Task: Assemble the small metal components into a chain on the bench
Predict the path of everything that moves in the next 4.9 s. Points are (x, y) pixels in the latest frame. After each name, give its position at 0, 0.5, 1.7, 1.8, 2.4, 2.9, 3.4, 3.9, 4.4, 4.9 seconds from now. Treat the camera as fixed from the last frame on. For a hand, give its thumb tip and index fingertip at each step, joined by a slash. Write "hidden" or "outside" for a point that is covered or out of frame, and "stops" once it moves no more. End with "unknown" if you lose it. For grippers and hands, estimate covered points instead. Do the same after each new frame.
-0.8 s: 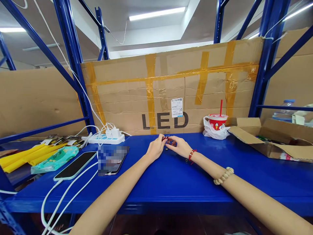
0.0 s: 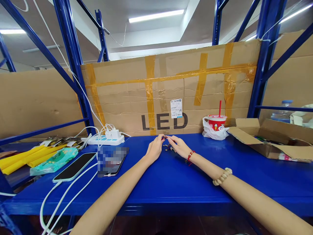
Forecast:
small red metal component: (164, 138) (165, 138) (165, 139) (165, 139) (164, 143) stops
left hand: (164, 140)/(166, 138) (164, 141)/(169, 138) (167, 141)/(167, 136) (167, 142)/(167, 139) (167, 143)/(165, 142) (168, 143)/(163, 144) (168, 145)/(163, 145) (168, 145)/(166, 145) (168, 144)/(166, 147) (167, 145)/(167, 142)
right hand: (168, 139)/(164, 137) (167, 142)/(166, 142) (171, 137)/(167, 137) (171, 137)/(167, 136) (174, 139)/(173, 139) (173, 135)/(172, 141) (168, 139)/(168, 142) (168, 140)/(168, 142) (168, 139)/(166, 138) (172, 135)/(171, 135)

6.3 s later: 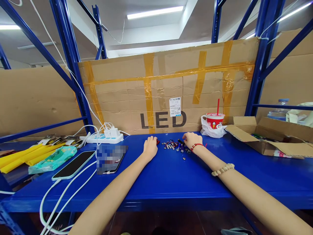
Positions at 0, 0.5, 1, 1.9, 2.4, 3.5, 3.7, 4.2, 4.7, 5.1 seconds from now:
left hand: (154, 142)/(157, 139) (155, 141)/(157, 140) (157, 141)/(157, 141) (164, 139)/(163, 138) (166, 141)/(165, 141) (170, 145)/(169, 142) (178, 154)/(178, 147) (177, 151)/(179, 150) (177, 148)/(177, 149) (175, 149)/(176, 150)
right hand: (186, 140)/(183, 139) (183, 141)/(182, 141) (176, 139)/(175, 140) (174, 134)/(172, 133) (177, 138)/(184, 140) (173, 136)/(173, 138) (175, 133)/(174, 135) (177, 134)/(177, 137) (182, 137)/(183, 139) (179, 141)/(178, 141)

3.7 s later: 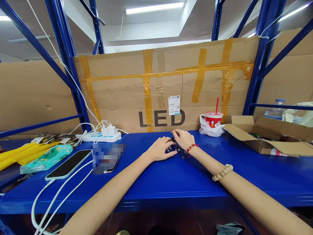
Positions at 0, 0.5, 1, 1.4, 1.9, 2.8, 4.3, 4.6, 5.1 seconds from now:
left hand: (177, 153)/(177, 146) (176, 150)/(178, 148) (176, 147)/(176, 147) (174, 148)/(175, 148) (174, 147)/(175, 148) (173, 147)/(175, 148) (163, 138)/(161, 139) (156, 138)/(153, 141) (160, 139)/(156, 147)
right hand: (174, 131)/(172, 134) (175, 133)/(175, 135) (180, 135)/(182, 137) (178, 139)/(177, 140) (177, 138)/(176, 139) (176, 137)/(176, 138) (183, 136)/(183, 137) (185, 139)/(188, 139) (181, 141)/(184, 142)

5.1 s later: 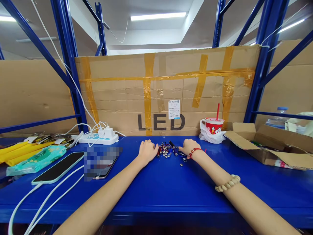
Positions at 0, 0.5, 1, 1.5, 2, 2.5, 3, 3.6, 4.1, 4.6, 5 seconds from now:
left hand: (158, 144)/(154, 152) (160, 145)/(157, 152) (174, 155)/(169, 154) (181, 164)/(177, 162) (169, 148)/(167, 145) (164, 147)/(163, 145) (164, 148)/(163, 146) (155, 146)/(150, 148) (159, 143)/(156, 145) (166, 147)/(162, 153) (168, 151)/(161, 157)
right hand: (180, 147)/(183, 148) (174, 146)/(175, 150) (173, 142)/(175, 147) (174, 143)/(176, 146) (175, 151)/(187, 158) (174, 151)/(171, 151) (170, 145)/(169, 145) (162, 152)/(163, 151) (164, 153)/(163, 152) (164, 153)/(166, 155) (165, 152)/(165, 155)

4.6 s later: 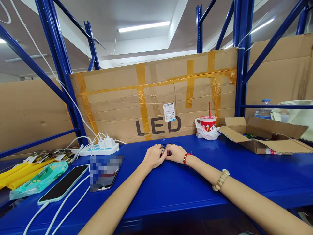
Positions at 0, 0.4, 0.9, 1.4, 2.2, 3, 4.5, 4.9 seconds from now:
small dark red metal component: (162, 151) (165, 154) stops
left hand: (166, 150)/(163, 156) (168, 153)/(163, 160) (169, 156)/(163, 162) stops

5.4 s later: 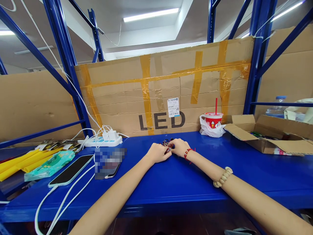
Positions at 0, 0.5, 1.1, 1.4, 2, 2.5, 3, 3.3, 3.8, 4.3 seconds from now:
small dark red metal component: (168, 150) (167, 150) (161, 144) (160, 144) (161, 145) (162, 143) (161, 144) stops
left hand: (170, 151)/(164, 154) (169, 150)/(164, 153) (163, 143)/(160, 148) (163, 144)/(160, 147) (162, 145)/(160, 148) (165, 141)/(165, 144) (165, 141)/(161, 150) (165, 143)/(162, 151) (163, 144)/(160, 148) (162, 145)/(160, 148)
right hand: (169, 149)/(167, 148) (169, 150)/(169, 150) (166, 138)/(165, 139) (162, 142)/(161, 143) (163, 143)/(162, 144) (165, 148)/(165, 149) (165, 151)/(164, 150) (166, 149)/(167, 150) (162, 143)/(162, 143) (162, 144)/(162, 145)

